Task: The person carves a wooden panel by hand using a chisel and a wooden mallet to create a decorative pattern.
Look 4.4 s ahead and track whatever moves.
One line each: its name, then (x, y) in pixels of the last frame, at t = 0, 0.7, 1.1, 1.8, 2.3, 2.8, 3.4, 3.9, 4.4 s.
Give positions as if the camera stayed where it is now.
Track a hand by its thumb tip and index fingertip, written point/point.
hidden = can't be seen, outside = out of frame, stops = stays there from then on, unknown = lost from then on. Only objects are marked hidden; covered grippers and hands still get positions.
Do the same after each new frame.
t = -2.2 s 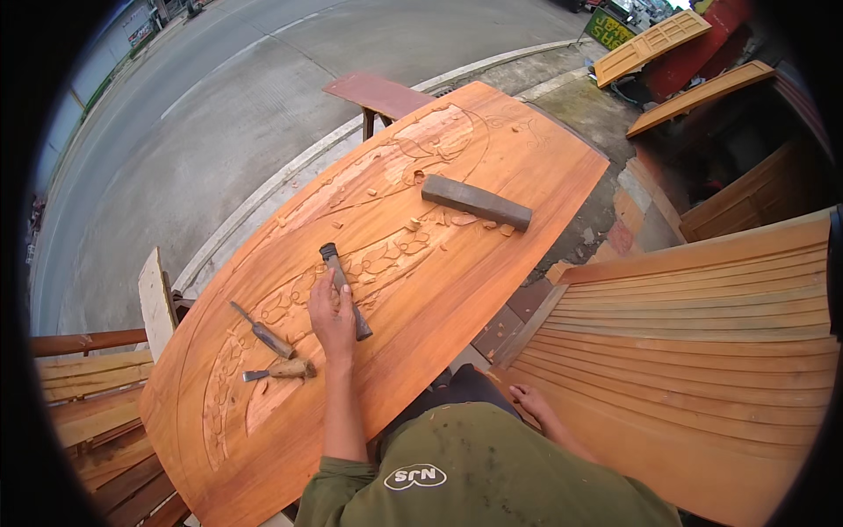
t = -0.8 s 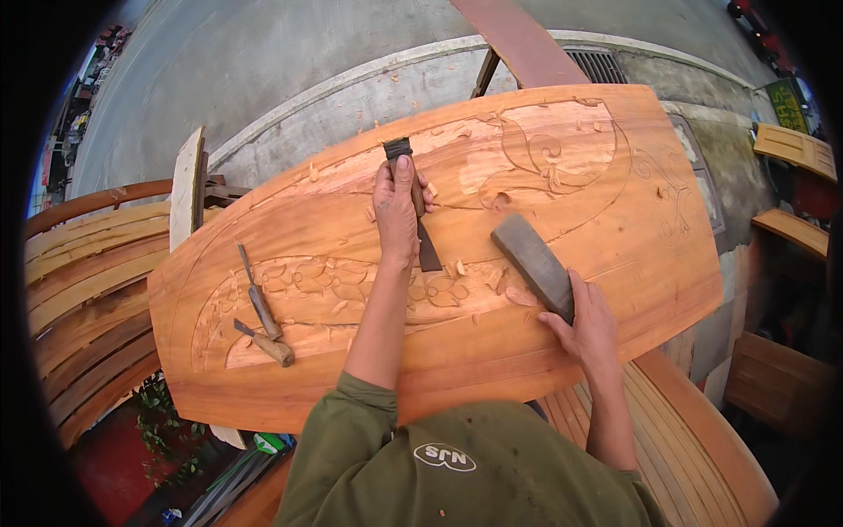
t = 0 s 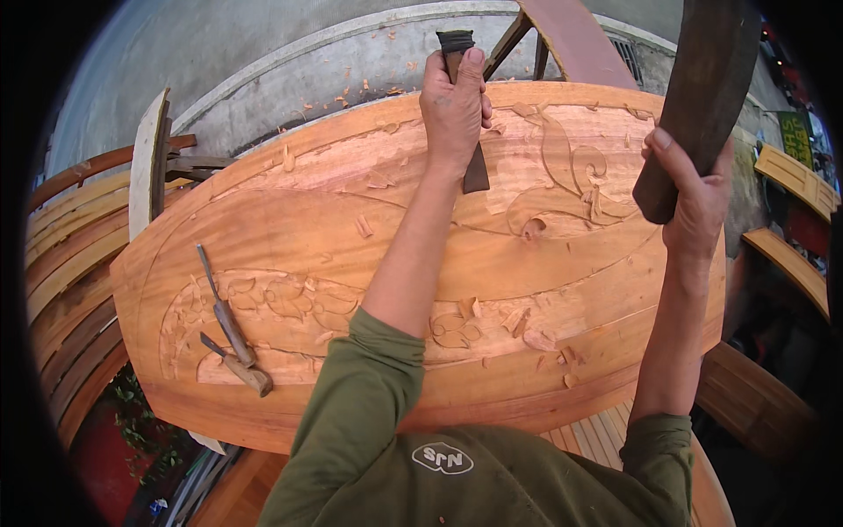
wide flat chisel with black-capped handle: (466, 116) (481, 118) (477, 123) (482, 129) (485, 133) (489, 135) (492, 142) (492, 144) (474, 144)
dark wooden block mallet: (698, 105) (512, 31) (511, 34) (504, 40) (583, 3) (592, 10) (582, 14) (606, 14) (593, 40)
left hand: (474, 49)/(473, 67) (498, 50)/(494, 69) (492, 57)/(488, 79) unknown
right hand: (657, 133)/(681, 105) (576, 68)/(524, 12) (572, 72)/(528, 21) (569, 69)/(528, 9) (592, 41)/outside (572, 26)/outside (593, 53)/outside (593, 28)/outside (579, 79)/(600, 18)

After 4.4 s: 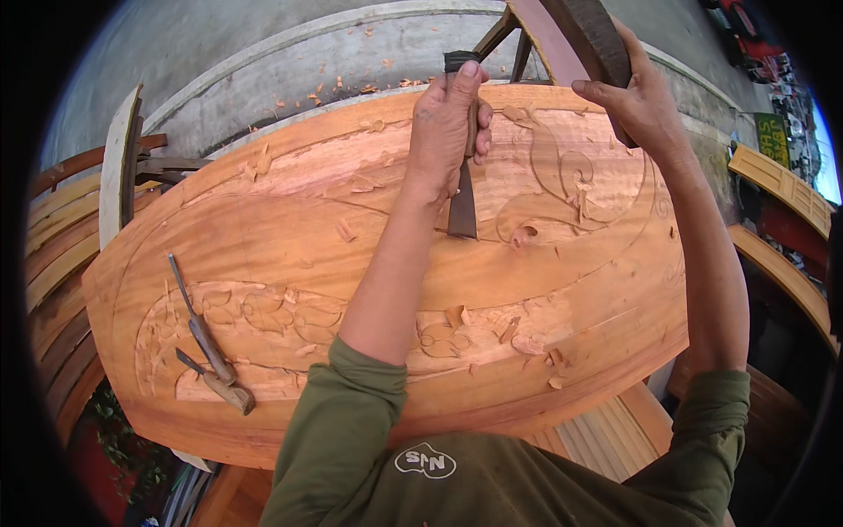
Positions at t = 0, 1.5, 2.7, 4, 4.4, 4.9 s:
wide flat chisel with black-capped handle: (464, 148) (467, 140) (478, 147) (449, 226) (424, 250) (435, 281)
dark wooden block mallet: (593, 46) (493, 42) (574, 14) (650, 194) (644, 187) (639, 178)
left hand: (484, 68)/(491, 85) (488, 72)/(477, 92) (505, 83)/(496, 103) (478, 238)/(459, 208) (455, 238)/(445, 227) (467, 259)/(463, 246)
right hand: (574, 85)/(599, 24) (580, 84)/(513, 34) (583, 57)/outside (620, 213)/(634, 195) (615, 206)/(630, 184) (608, 197)/(627, 173)

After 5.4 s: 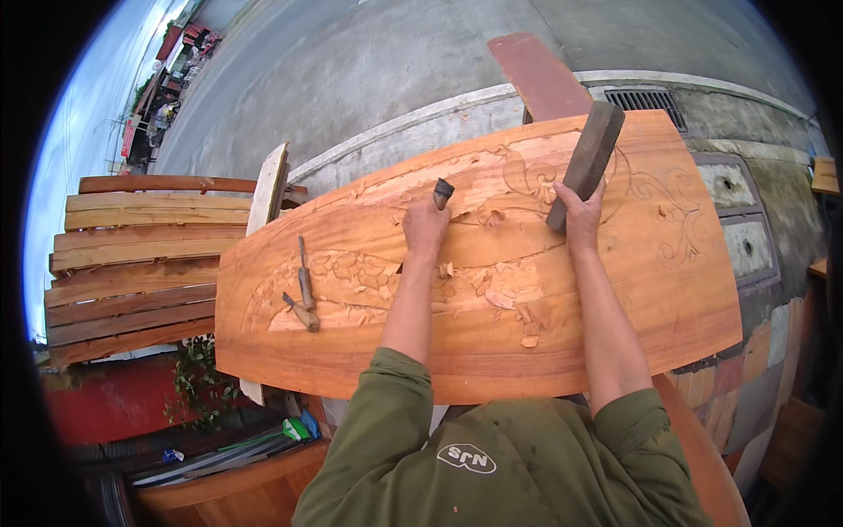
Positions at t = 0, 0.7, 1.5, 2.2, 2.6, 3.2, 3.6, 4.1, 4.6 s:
wide flat chisel with black-capped handle: (425, 224) (408, 200) (409, 194) (413, 199) (421, 205) (417, 205) (421, 209) stops
dark wooden block mallet: (587, 163) (595, 170) (429, 100) (367, 167) (370, 179) (351, 181) (368, 186) (346, 180) (315, 175)
left hand: (444, 206)/(434, 208) (364, 178)/(384, 180) (375, 170)/(395, 172) (388, 173)/(398, 180) (396, 174)/(401, 183) (395, 180)/(401, 189) (395, 180)/(402, 189) (400, 181)/(406, 192) (400, 188)/(406, 197)
right hand: (557, 183)/(582, 164) (570, 188)/(593, 174) (417, 147)/(430, 101) (404, 146)/(360, 150) (384, 149)/(367, 163) (384, 155)/(340, 166) (378, 144)/(362, 161) (358, 144)/(326, 155) (339, 150)/(307, 146)

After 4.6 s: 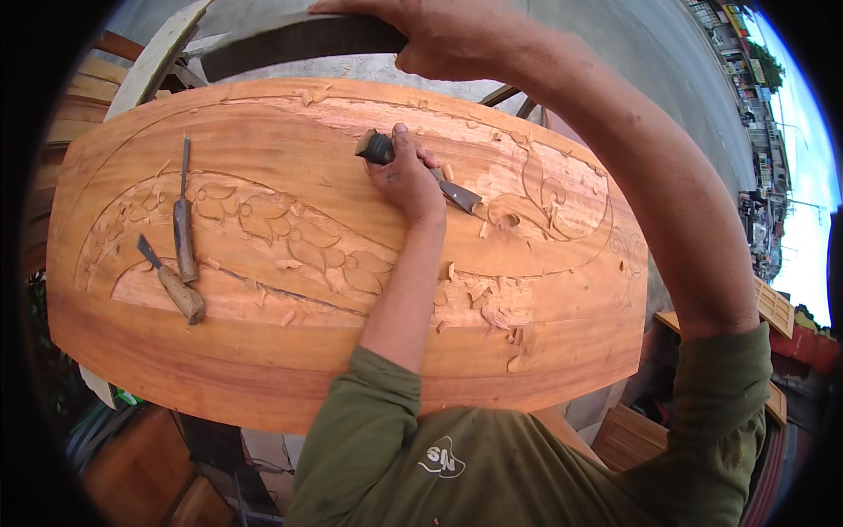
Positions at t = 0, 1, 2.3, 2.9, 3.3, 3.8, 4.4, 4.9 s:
wide flat chisel with black-capped handle: (423, 174) (473, 136) (471, 144) (478, 151) (482, 153) (487, 158) (496, 162) (502, 162)
dark wooden block mallet: (314, 41) (652, 199) (485, 70) (574, 65) (578, 85) (530, 94) (543, 112) (592, 109)
left hand: (400, 126)/(396, 141) (477, 68)/(474, 92) (496, 104)/(481, 104) (505, 112)/(492, 108) (510, 119)/(498, 114) (522, 125)/(509, 121) (536, 136)/(524, 131) (548, 135)/(534, 132)
right hand: (410, 27)/outside (605, 233)/(636, 215) (536, 81)/(519, 40) (556, 70)/(562, 28) (562, 81)/(580, 46) (573, 138)/(546, 89) (576, 156)/(557, 105) (578, 149)/(582, 97)

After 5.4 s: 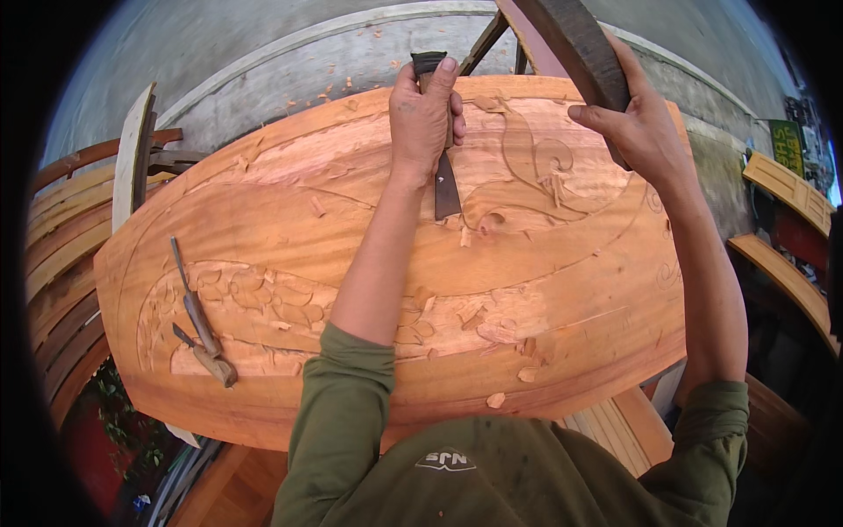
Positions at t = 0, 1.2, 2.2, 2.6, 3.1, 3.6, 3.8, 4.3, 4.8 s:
wide flat chisel with black-capped handle: (440, 138) (442, 139) (465, 146) (466, 149) (394, 217) (391, 371) (334, 386) (334, 366) (341, 370)
dark wooden block mallet: (584, 55) outside (575, 26) (533, 44) (647, 275) (657, 282) (639, 272) (651, 272) (658, 272)
left hand: (455, 59)/(447, 78) (468, 85)/(451, 83) (515, 93)/(500, 89) (515, 88)/(502, 84) (430, 201)/(435, 148) (421, 374)/(431, 333) (379, 364)/(363, 339) (383, 344)/(338, 331) (384, 351)/(351, 331)
right hand: (574, 108)/(588, 36) (529, 14)/outside (588, 69)/(586, 10) (575, 116)/(572, 39) (615, 309)/(636, 277) (626, 311)/(646, 282) (615, 303)/(638, 270) (619, 300)/(647, 266) (630, 290)/(657, 265)

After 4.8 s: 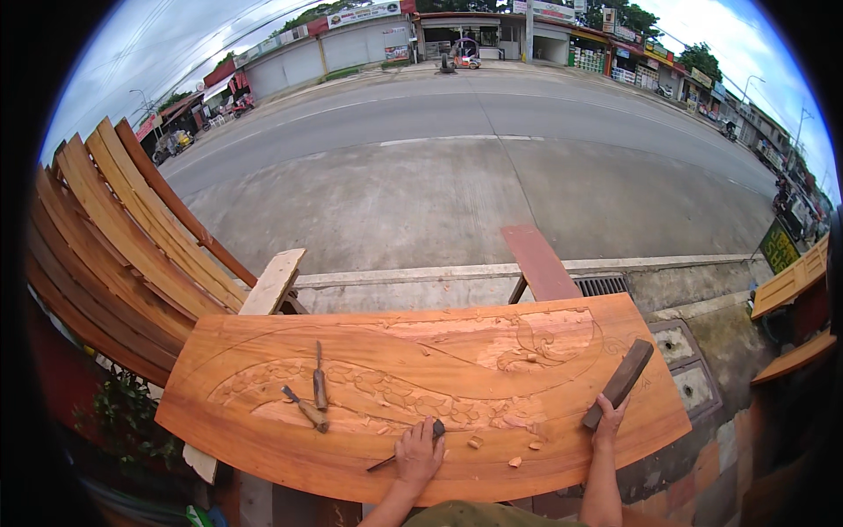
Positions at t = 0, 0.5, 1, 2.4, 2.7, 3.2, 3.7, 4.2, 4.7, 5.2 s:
dark wooden block mallet: (619, 382) (548, 367) (507, 388) (505, 380) (504, 382) (511, 383) (513, 384) (513, 384) (508, 382) (505, 383)
long narrow chisel with dark handle: (319, 377) (319, 377) (319, 377) (322, 378) (322, 376) (285, 404) (291, 401) (289, 405) stops
left hand: (441, 441)/(427, 417) (438, 440)/(433, 412) (438, 441)/(431, 413) (343, 368)/(328, 358) (329, 370)/(320, 355) (292, 397)/(274, 386) (313, 396)/(291, 382) (310, 413)/(298, 391) (377, 398)/(364, 378) (446, 421)/(440, 397)
right hand: (601, 395)/(621, 382) (537, 405)/(562, 370) (502, 423)/(522, 389) (517, 405)/(532, 379) (518, 407)/(532, 382) (524, 409)/(538, 382) (525, 414)/(541, 386) (524, 415)/(539, 387) (520, 413)/(535, 386) (516, 410)/(533, 386)

